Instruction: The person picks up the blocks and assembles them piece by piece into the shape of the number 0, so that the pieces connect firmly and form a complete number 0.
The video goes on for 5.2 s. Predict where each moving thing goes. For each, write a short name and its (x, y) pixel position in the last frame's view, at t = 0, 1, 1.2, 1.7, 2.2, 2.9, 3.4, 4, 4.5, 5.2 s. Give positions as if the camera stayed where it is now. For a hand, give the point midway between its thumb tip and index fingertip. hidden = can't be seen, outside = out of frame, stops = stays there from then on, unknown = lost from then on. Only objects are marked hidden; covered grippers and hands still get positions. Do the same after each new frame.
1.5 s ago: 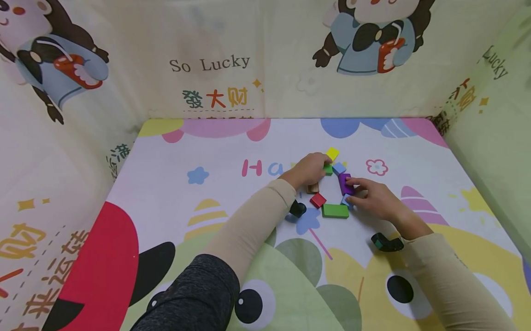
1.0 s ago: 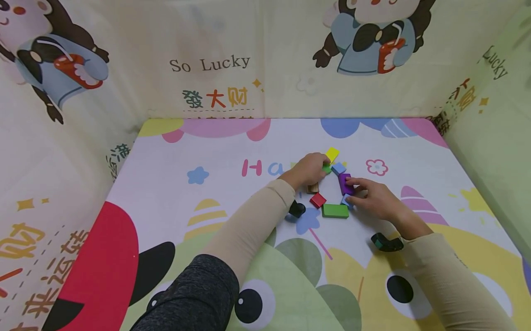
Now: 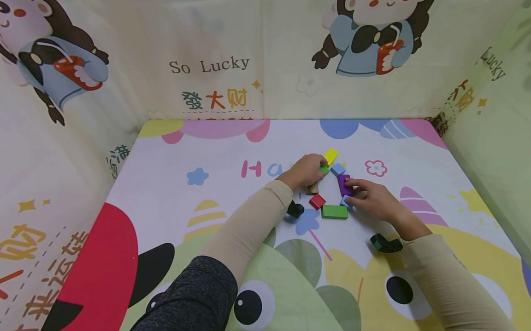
left hand: (327, 168) (327, 168) (325, 167) (321, 163) (319, 162) stops

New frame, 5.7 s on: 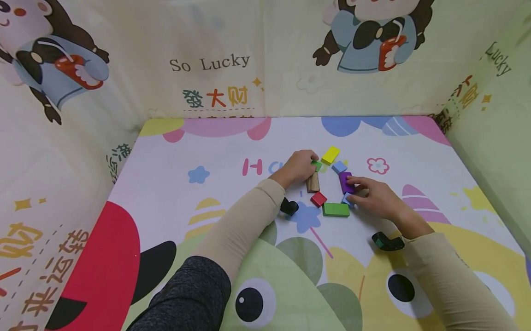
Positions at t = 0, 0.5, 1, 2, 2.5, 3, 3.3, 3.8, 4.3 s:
left hand: (318, 162) (317, 163) (317, 168) (315, 179) (318, 184) (320, 191) stops
right hand: (348, 190) (349, 190) (349, 191) (348, 190) (348, 191) (348, 191) (348, 191) (348, 189) (348, 173)

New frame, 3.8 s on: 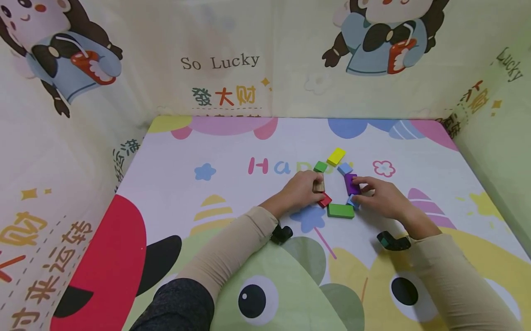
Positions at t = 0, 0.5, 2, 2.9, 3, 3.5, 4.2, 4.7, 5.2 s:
right hand: (354, 190) (355, 175) (336, 154) stops

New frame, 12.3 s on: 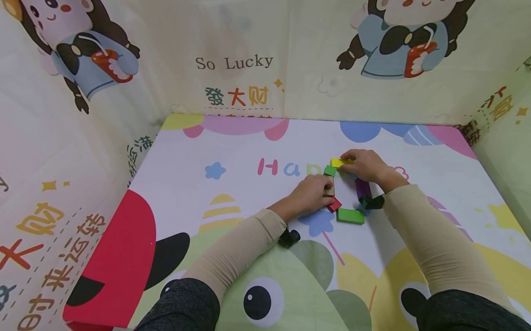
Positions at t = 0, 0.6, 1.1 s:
right hand: (342, 163) (348, 156) (357, 157)

